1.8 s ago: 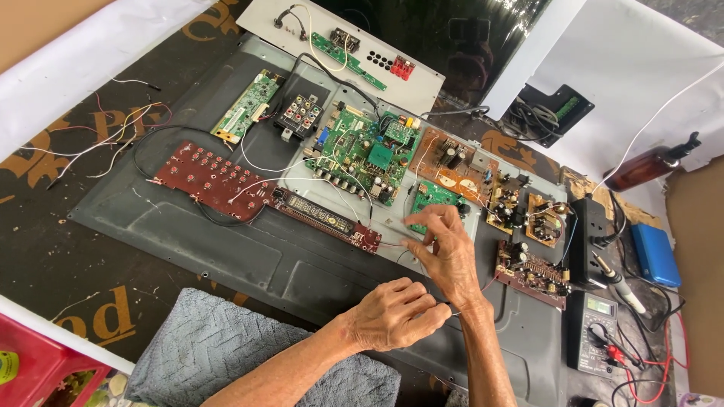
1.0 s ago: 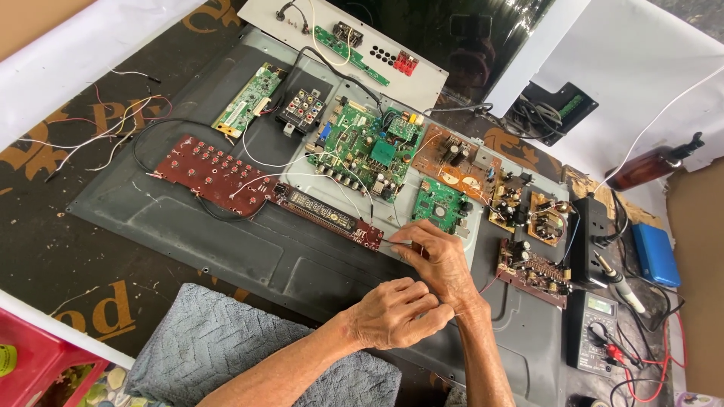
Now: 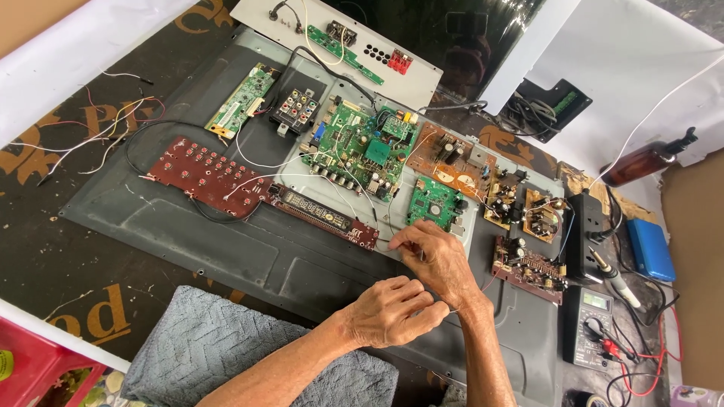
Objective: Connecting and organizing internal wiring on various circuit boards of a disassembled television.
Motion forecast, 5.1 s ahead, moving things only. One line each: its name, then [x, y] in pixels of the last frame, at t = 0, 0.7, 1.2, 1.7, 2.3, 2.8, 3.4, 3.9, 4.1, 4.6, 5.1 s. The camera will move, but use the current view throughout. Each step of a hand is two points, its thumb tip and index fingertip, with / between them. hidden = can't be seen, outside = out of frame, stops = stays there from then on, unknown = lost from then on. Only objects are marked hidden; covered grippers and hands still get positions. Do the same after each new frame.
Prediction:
thin red wire: [484, 285] [460, 302] [466, 299] stops
left hand: [438, 303]/[440, 306] [434, 302]/[440, 308] [435, 301]/[441, 308] [433, 302]/[439, 311] [425, 299]/[438, 310] [422, 295]/[436, 307] [422, 295]/[434, 306] [425, 297]/[434, 309] stops
right hand: [408, 246]/[394, 248] [431, 223]/[429, 224] [461, 213]/[457, 218] [490, 208]/[484, 207] [510, 207]/[503, 206] [540, 207]/[529, 206] [555, 208]/[546, 208] [553, 208]/[544, 207] [549, 209]/[540, 206] [489, 222]/[496, 195] [494, 228]/[489, 216]

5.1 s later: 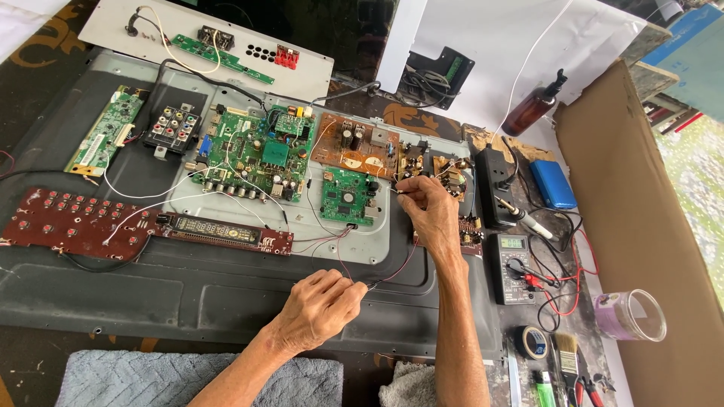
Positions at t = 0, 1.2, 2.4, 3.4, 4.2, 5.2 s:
thin red wire: [388, 277] [387, 278] [388, 279] [361, 289] [359, 289] [355, 293]
thin white wire: [371, 231] [377, 228] [378, 227] [342, 256] [334, 255] [330, 253]
left hand: [351, 282]/[357, 294] [350, 283]/[358, 292] [349, 283]/[357, 294] [328, 263]/[331, 264] stops
right hand: [404, 201]/[397, 191] [390, 215]/[389, 213] [390, 206]/[386, 201] [334, 267]/[335, 260] [336, 257]/[342, 260] [342, 253]/[341, 259]

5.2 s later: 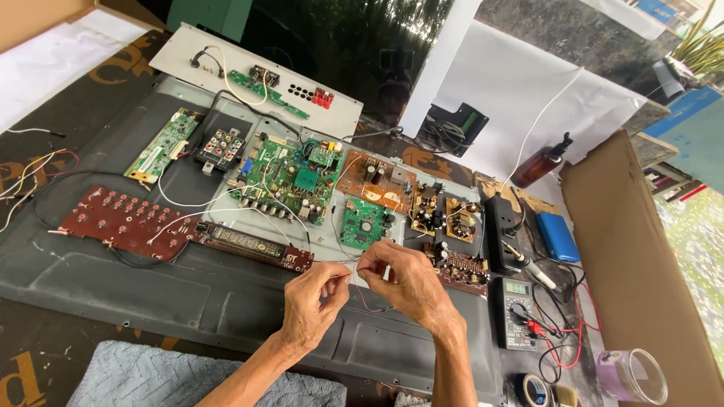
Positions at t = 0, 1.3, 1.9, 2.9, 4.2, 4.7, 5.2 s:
right hand: [363, 271]/[363, 276] [365, 268]/[364, 273] [361, 269]/[362, 274] [348, 277]/[348, 267] [353, 261]/[360, 269] stops

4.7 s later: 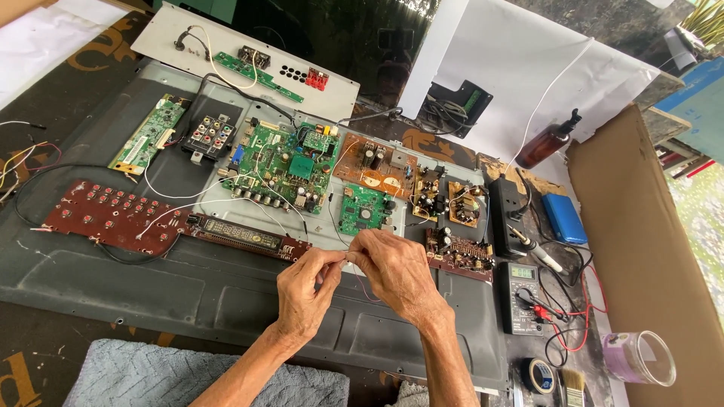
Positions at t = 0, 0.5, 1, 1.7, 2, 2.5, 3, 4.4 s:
right hand: [351, 250]/[360, 260] [351, 250]/[359, 260] [350, 254]/[358, 262] [350, 254]/[358, 261] [349, 256]/[353, 257] [351, 257]/[354, 261] [360, 258]/[358, 264] [347, 255]/[345, 252]

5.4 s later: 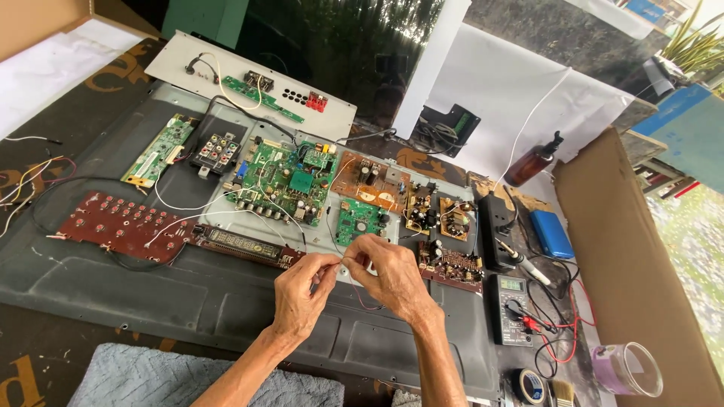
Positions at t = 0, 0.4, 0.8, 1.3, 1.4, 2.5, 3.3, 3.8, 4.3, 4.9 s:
thin white wire: [342, 260] [344, 262] [348, 259] [361, 251] [361, 250] [363, 249] [370, 240] [384, 248] [385, 241] [362, 251]
right hand: [346, 259]/[350, 264] [347, 259]/[352, 266] [359, 252]/[361, 258] [380, 238]/[380, 245] [382, 237]/[381, 244] [396, 219]/[387, 230] [415, 215]/[404, 219] [430, 216]/[421, 221] [430, 217]/[423, 220] [399, 220]/[394, 231]

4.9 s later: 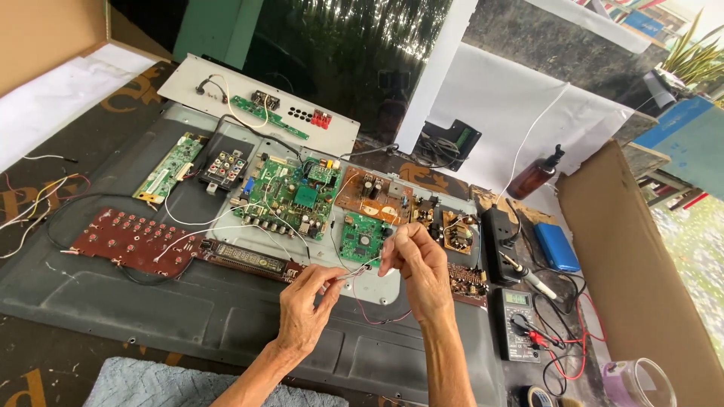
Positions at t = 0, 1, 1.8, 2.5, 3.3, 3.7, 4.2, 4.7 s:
thin white wire: [364, 265] [358, 271] [353, 265] [337, 282] [344, 312] [347, 312] stops
left hand: [344, 282]/[345, 276] [346, 285]/[350, 277] [335, 276]/[342, 264] [332, 266]/[338, 266] [344, 280]/[349, 287] stops
right hand: [400, 234]/[396, 245] [384, 239]/[378, 252] [369, 251]/[362, 250] [343, 289]/[340, 286] [344, 276]/[343, 270] [342, 277]/[345, 271] stops

